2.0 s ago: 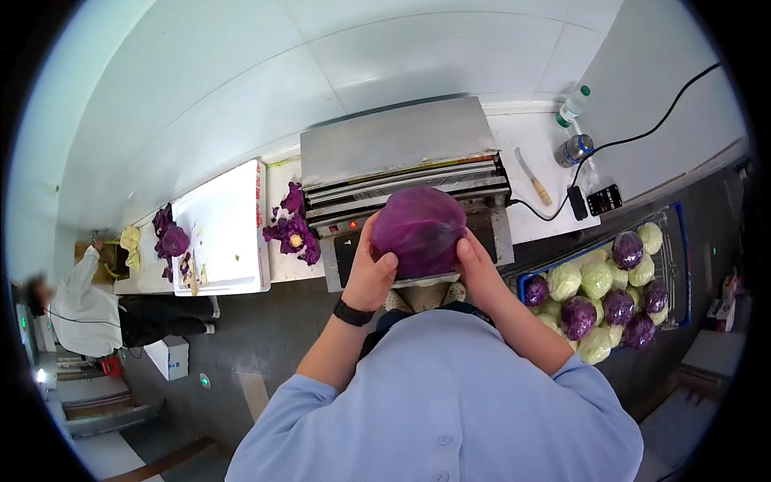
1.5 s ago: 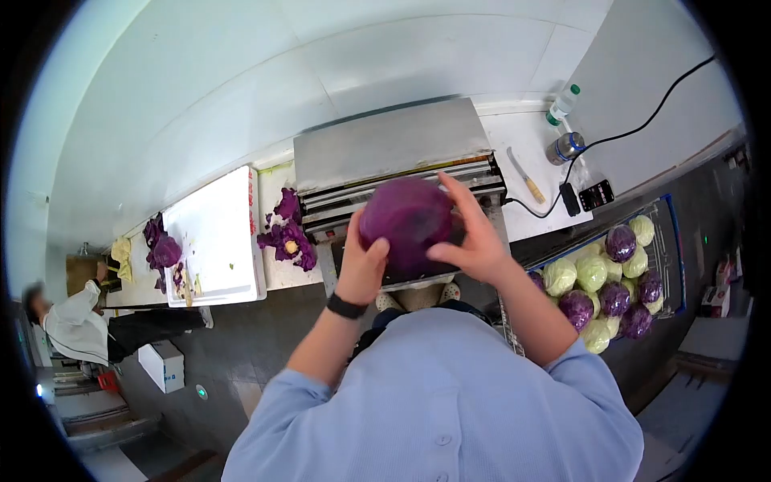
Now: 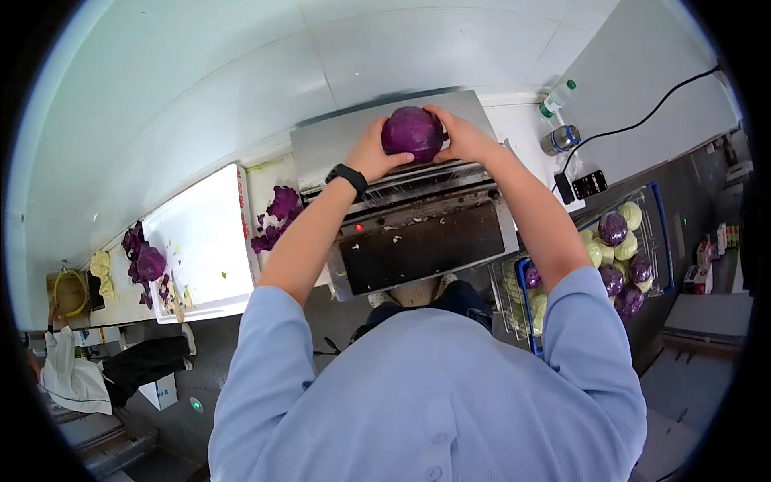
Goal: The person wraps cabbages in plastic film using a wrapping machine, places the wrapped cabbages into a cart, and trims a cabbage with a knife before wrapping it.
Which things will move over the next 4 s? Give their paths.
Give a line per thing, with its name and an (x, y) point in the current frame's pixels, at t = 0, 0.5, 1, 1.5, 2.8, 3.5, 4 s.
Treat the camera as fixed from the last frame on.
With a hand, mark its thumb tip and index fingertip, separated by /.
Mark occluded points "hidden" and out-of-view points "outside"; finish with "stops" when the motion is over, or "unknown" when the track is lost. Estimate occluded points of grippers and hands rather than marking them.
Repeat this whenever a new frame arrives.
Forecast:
left hand: (412, 159)/(388, 120) (413, 154)/(393, 116) (413, 145)/(394, 114) (416, 149)/(395, 118) (365, 202)/(366, 197) stops
right hand: (438, 161)/(425, 109) (447, 152)/(425, 107) (453, 147)/(432, 103) (448, 152)/(428, 107) (505, 170)/(499, 165) (504, 170)/(501, 166) (497, 173)/(497, 171)

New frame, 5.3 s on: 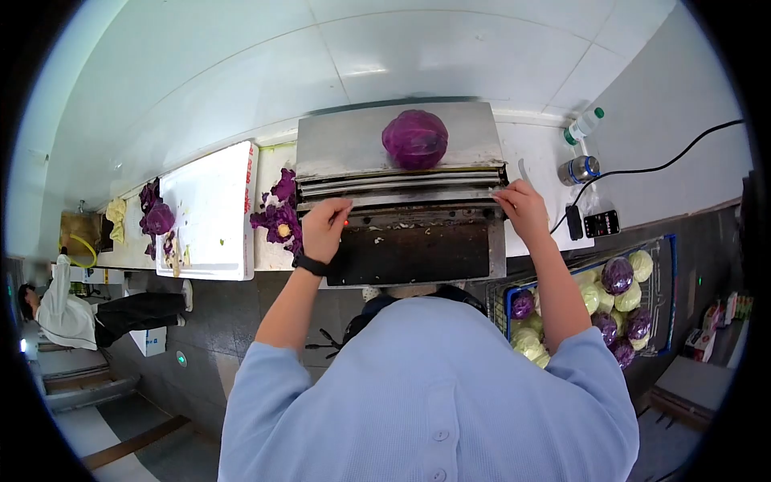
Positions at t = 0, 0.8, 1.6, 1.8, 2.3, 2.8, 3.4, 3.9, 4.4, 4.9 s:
large purple cabbage: (414, 140) (414, 140) (414, 140) (414, 140) (415, 142) (417, 140) (417, 140) (416, 139) (412, 167) (412, 195)
clear plastic film: (422, 201) (414, 235) (413, 136) (413, 141) (416, 140) (417, 141) (417, 141) (415, 140) (412, 166) (412, 194)
left hand: (346, 209)/(347, 203) (306, 280)/(308, 276) (351, 98)/(352, 103) (340, 106)/(339, 104) (407, 111)/(411, 111) (388, 117)/(384, 123) (397, 110)/(394, 113) (412, 143)/(400, 121) (408, 181)/(393, 147) (406, 216)/(388, 172)
right hand: (497, 200)/(499, 196) (547, 259)/(553, 250) (463, 94)/(470, 95) (474, 101)/(478, 100) (407, 104)/(405, 100) (443, 103)/(451, 111) (438, 113)/(438, 104) (424, 170)/(428, 109) (424, 201)/(428, 131) (419, 231)/(426, 160)

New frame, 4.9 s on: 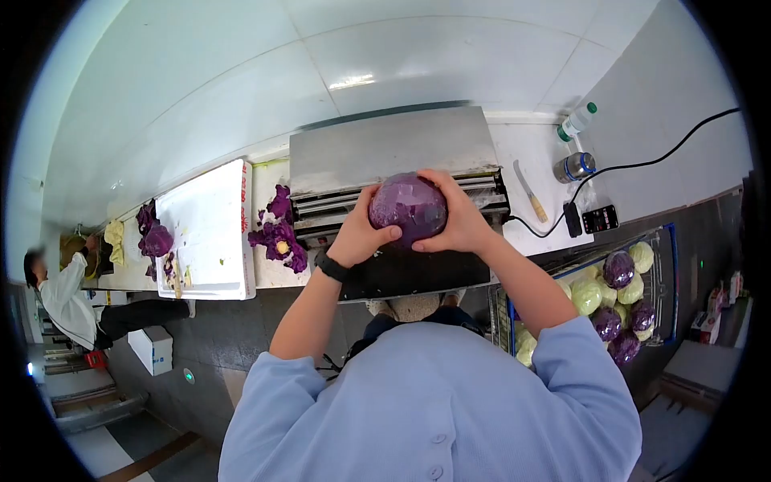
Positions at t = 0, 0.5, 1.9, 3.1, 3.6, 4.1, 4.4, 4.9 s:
large purple cabbage: (408, 210) (414, 265) (414, 332) (469, 463) (463, 460) (468, 475) (454, 479) (455, 476)
clear plastic film: (408, 210) (415, 251) (409, 334) (469, 474) (464, 473) outside outside outside
left hand: (404, 232)/(382, 187) (409, 302)/(388, 243) (369, 353)/(377, 315) outside/(464, 465) (442, 452)/(457, 432) outside/(482, 464) outside/(455, 454) outside/(460, 481)
right hand: (418, 247)/(420, 174) (422, 302)/(429, 234) (432, 344)/(432, 311) outside/(497, 435) outside/(469, 453) outside/(500, 450) outside/(491, 459) outside/(481, 456)

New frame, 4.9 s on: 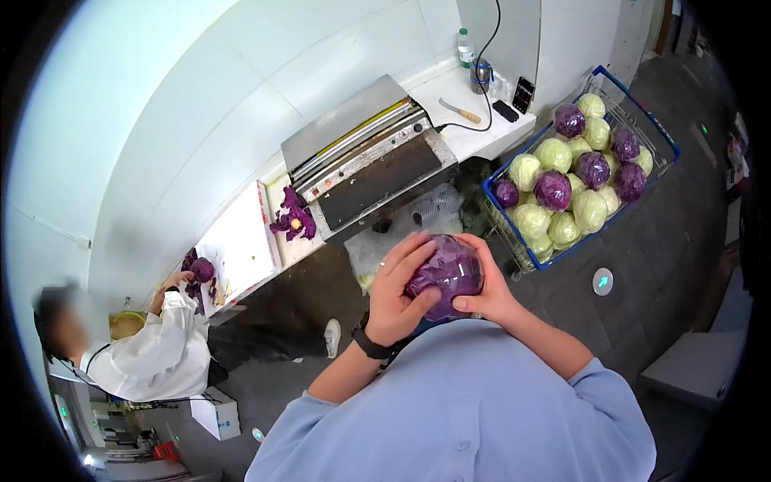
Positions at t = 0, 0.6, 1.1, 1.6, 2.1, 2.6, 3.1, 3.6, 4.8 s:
large purple cabbage: (443, 277) (439, 278) (414, 272) (426, 269) (442, 255) (453, 251) (466, 268) (438, 284) (357, 228)
clear plastic film: (443, 277) (439, 278) (426, 270) (437, 267) (452, 253) (456, 249) (466, 268) (438, 284) (357, 228)
left hand: (419, 273)/(427, 246) (402, 282)/(412, 246) (356, 268)/(403, 245) (388, 258)/(419, 242) (395, 247)/(437, 233) (417, 244)/(449, 230) (388, 268)/(430, 232) (393, 288)/(410, 245) (355, 227)/(373, 224)
right hand: (451, 308)/(456, 237) (430, 284)/(446, 228) (477, 291)/(479, 251) (475, 241)/(472, 250) (482, 232)/(478, 245) (483, 217)/(468, 206) (501, 233)/(464, 227) (477, 250)/(448, 237) (366, 266)/(374, 213)

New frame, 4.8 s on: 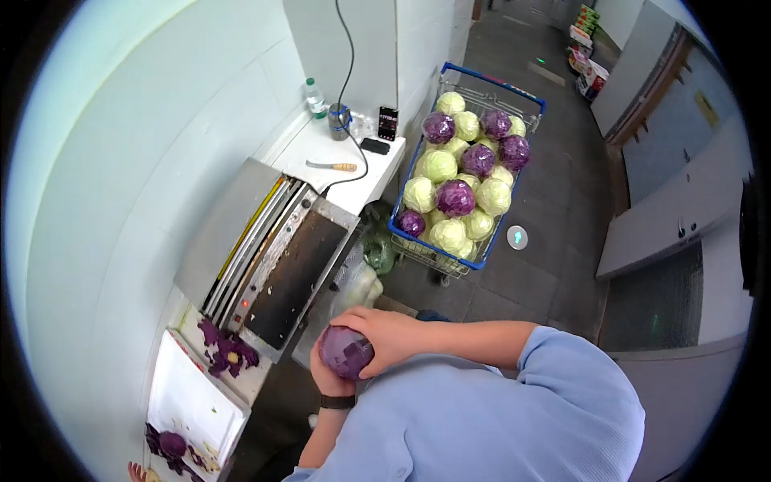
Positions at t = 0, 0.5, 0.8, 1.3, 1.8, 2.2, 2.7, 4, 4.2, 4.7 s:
large purple cabbage: (346, 351) (366, 257) (432, 118) (470, 83) (476, 98) (482, 106) stops
purple cabbage with stem: (172, 445) (172, 445) (172, 445) (172, 445) (172, 445) (172, 445) (172, 445) (170, 437) (168, 437) (165, 428)
clear plastic film: (346, 351) (366, 257) (432, 118) (470, 83) (476, 98) (482, 106) stops
left hand: (317, 341)/(331, 327) (326, 237)/(341, 229) (325, 212)/(333, 212) (345, 218)/(356, 225) (349, 220)/(358, 230) (322, 207)/(344, 207) (286, 290)/(253, 256) (177, 430)/(167, 449) (175, 430)/(165, 449) (173, 422)/(157, 436)
right hand: (368, 374)/(337, 322) (392, 272)/(365, 217) (433, 129)/(446, 96) (462, 85)/(483, 75) (467, 100)/(484, 86) (375, 109)/(380, 76) (280, 234)/(261, 261) (263, 363)/(262, 354) stops

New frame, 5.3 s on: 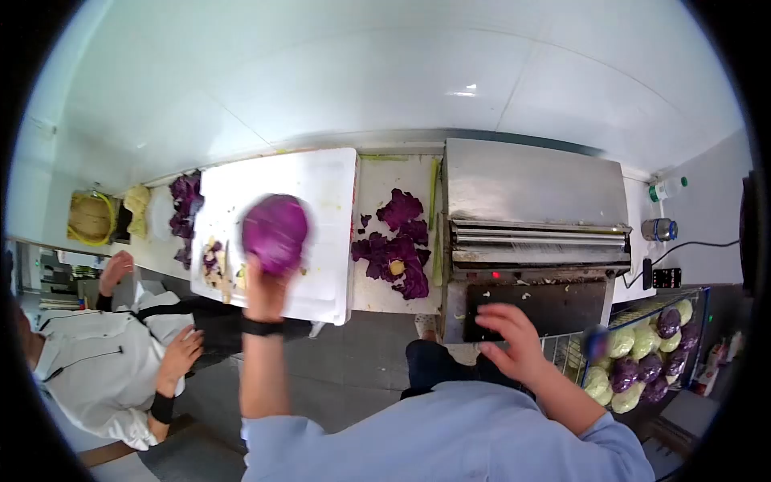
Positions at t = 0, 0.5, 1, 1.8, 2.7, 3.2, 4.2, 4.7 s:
purple cabbage with stem: (275, 234) (652, 338) (639, 335) (581, 341) (598, 333) (583, 352) (572, 349) (572, 351)
wooden-handled knife: (628, 245) (628, 245) (628, 245) (628, 245) (633, 233) (563, 338) (567, 344) (571, 343)
left hand: (250, 255)/(267, 233) (600, 363)/(579, 313) (610, 329)/(608, 295) (570, 335)/(554, 305) (584, 326)/(583, 304) (574, 329)/(571, 309) (567, 321)/(560, 303) (568, 323)/(561, 304)
right hand: (479, 348)/(481, 320) (662, 318)/(623, 295) (640, 309)/(609, 308) (581, 313)/(539, 328) (636, 251)/(639, 246) (567, 353)/(561, 356) (571, 359)/(570, 358) (573, 357)/(571, 358)

